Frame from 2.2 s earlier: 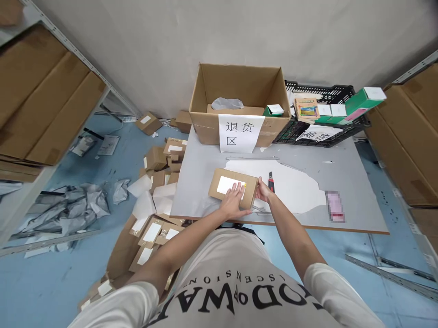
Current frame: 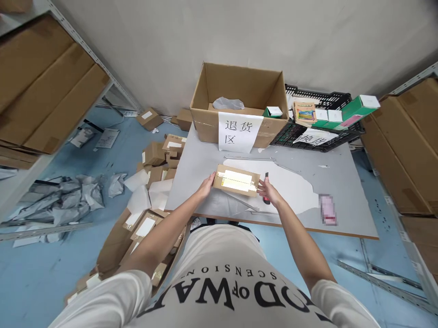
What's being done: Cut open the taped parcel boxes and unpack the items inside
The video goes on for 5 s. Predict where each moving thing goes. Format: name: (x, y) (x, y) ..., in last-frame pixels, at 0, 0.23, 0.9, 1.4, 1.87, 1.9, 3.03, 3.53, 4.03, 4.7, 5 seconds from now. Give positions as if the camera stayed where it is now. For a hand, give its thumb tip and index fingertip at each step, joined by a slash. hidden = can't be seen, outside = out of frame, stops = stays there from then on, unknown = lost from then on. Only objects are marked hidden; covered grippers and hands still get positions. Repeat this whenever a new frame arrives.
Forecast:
red and black utility knife: (266, 189) (266, 189) (266, 189) (266, 189) (266, 189) (266, 189) (266, 189) (266, 189) (266, 189) (281, 165) (241, 165)
left hand: (212, 173)/(217, 172) (213, 170)/(220, 172) (209, 179)/(216, 177) (211, 171)/(220, 171) (212, 167)/(220, 167) (213, 168)/(220, 167) (214, 170)/(216, 169) (213, 172)/(219, 168) (218, 174)/(217, 169) (238, 193)/(240, 179) (235, 191)/(237, 178)
right hand: (266, 178)/(256, 179) (265, 173)/(256, 177) (257, 191)/(256, 184) (258, 180)/(253, 184) (262, 179)/(256, 174) (262, 179)/(256, 174) (257, 174)/(255, 181) (265, 173)/(253, 173) (263, 180)/(263, 178) (275, 177)/(276, 171) (245, 174)/(241, 169)

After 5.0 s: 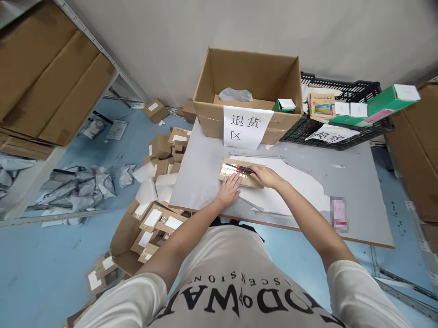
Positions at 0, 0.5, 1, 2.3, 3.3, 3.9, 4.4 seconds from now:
red and black utility knife: (245, 170) (233, 166) (238, 163) (285, 182) (284, 191) (281, 189) (278, 185)
left hand: (239, 191)/(242, 178) (238, 189)/(241, 178) (238, 190)/(241, 177) (239, 189)/(242, 178) (232, 186)/(236, 159) stops
right hand: (251, 175)/(246, 169) (241, 171)/(240, 167) (244, 169)/(241, 164) (289, 185)/(285, 181) (282, 195)/(278, 191) (281, 193)/(277, 190) (278, 188)/(274, 186)

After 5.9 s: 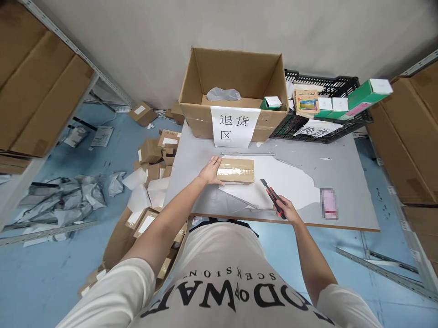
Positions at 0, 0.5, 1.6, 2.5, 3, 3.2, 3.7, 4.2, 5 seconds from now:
small taped cardboard parcel box: (235, 170) (232, 171) (232, 176) (233, 176) (230, 172) (230, 175) (229, 179) (229, 179) (227, 173)
red and black utility knife: (273, 198) (264, 180) (257, 160) (252, 181) (248, 165) (243, 162) (243, 164) (257, 191) (259, 175)
left hand: (224, 187)/(223, 158) (202, 151)/(211, 153) (195, 185)/(212, 183) (212, 159)/(229, 169) (207, 175)/(219, 170) (215, 186)/(220, 178) (209, 186)/(213, 181) (197, 158)/(211, 161) (208, 173)/(206, 168)
right hand: (276, 200)/(273, 199) (265, 183)/(264, 180) (258, 159)/(257, 159) (253, 184)/(251, 182) (249, 167)/(247, 166) (244, 161)/(242, 161) (244, 164)/(243, 164) (258, 193)/(257, 192) (260, 175)/(259, 175)

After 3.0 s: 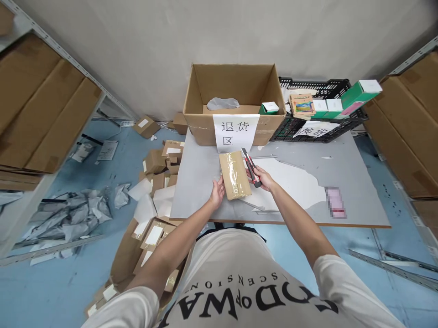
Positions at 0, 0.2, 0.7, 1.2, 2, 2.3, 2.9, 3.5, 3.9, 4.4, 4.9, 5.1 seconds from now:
red and black utility knife: (251, 168) (247, 165) (246, 167) (263, 193) (263, 176) (266, 190) (266, 189) (269, 193) (267, 197) (277, 199) (275, 188) (272, 189)
left hand: (212, 179)/(224, 174) (222, 189)/(225, 182) (215, 190)/(218, 186) (202, 164)/(216, 167) (213, 178)/(211, 174) (224, 193)/(213, 164) (225, 193)/(222, 166) stops
right hand: (252, 169)/(250, 168) (248, 164)/(245, 164) (248, 167)/(246, 167) (264, 194)/(262, 193) (263, 177)/(263, 177) (267, 191)/(265, 190) (267, 190)/(265, 190) (272, 193)/(269, 194) (268, 197)/(263, 198) (281, 201)/(277, 200) (272, 197)/(278, 189) (270, 198)/(275, 190)

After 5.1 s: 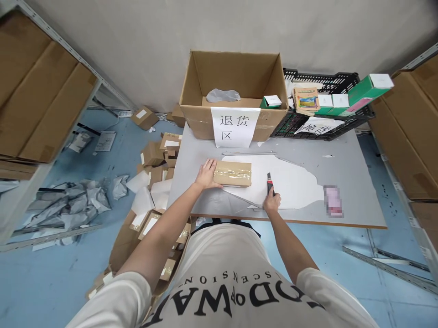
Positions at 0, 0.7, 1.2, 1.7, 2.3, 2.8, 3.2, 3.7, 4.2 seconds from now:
red and black utility knife: (270, 187) (264, 178) (266, 185) (262, 171) (204, 180) (205, 175) (229, 174) (256, 179) (273, 177)
left hand: (222, 188)/(217, 161) (223, 186)/(229, 178) (223, 187)/(228, 178) stops
right hand: (268, 196)/(273, 188) (260, 178)/(267, 167) (266, 193)/(275, 185) (269, 177)/(271, 164) (223, 175)/(220, 173) (229, 172)/(224, 170) (249, 174)/(246, 173) (272, 178)/(266, 176) (284, 180)/(277, 170)

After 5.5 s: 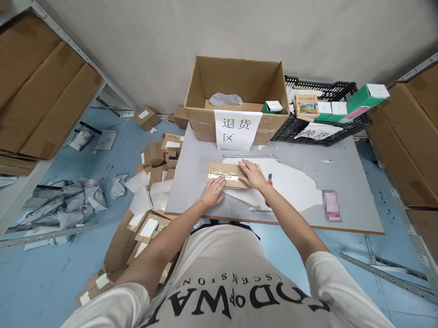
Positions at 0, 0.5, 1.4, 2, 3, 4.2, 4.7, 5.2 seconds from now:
left hand: (223, 194)/(228, 181) (223, 196)/(227, 182) (216, 191)/(218, 167) (210, 186)/(213, 165) (208, 175)/(211, 171) (217, 189)/(219, 183) (213, 192)/(216, 187) (213, 191)/(217, 187)
right hand: (241, 176)/(240, 163) (239, 165)/(240, 165) (244, 177)/(244, 165) (251, 201)/(239, 193) (254, 178)/(251, 175) (232, 181)/(231, 179) (233, 184)/(231, 174) (227, 177)/(229, 174)

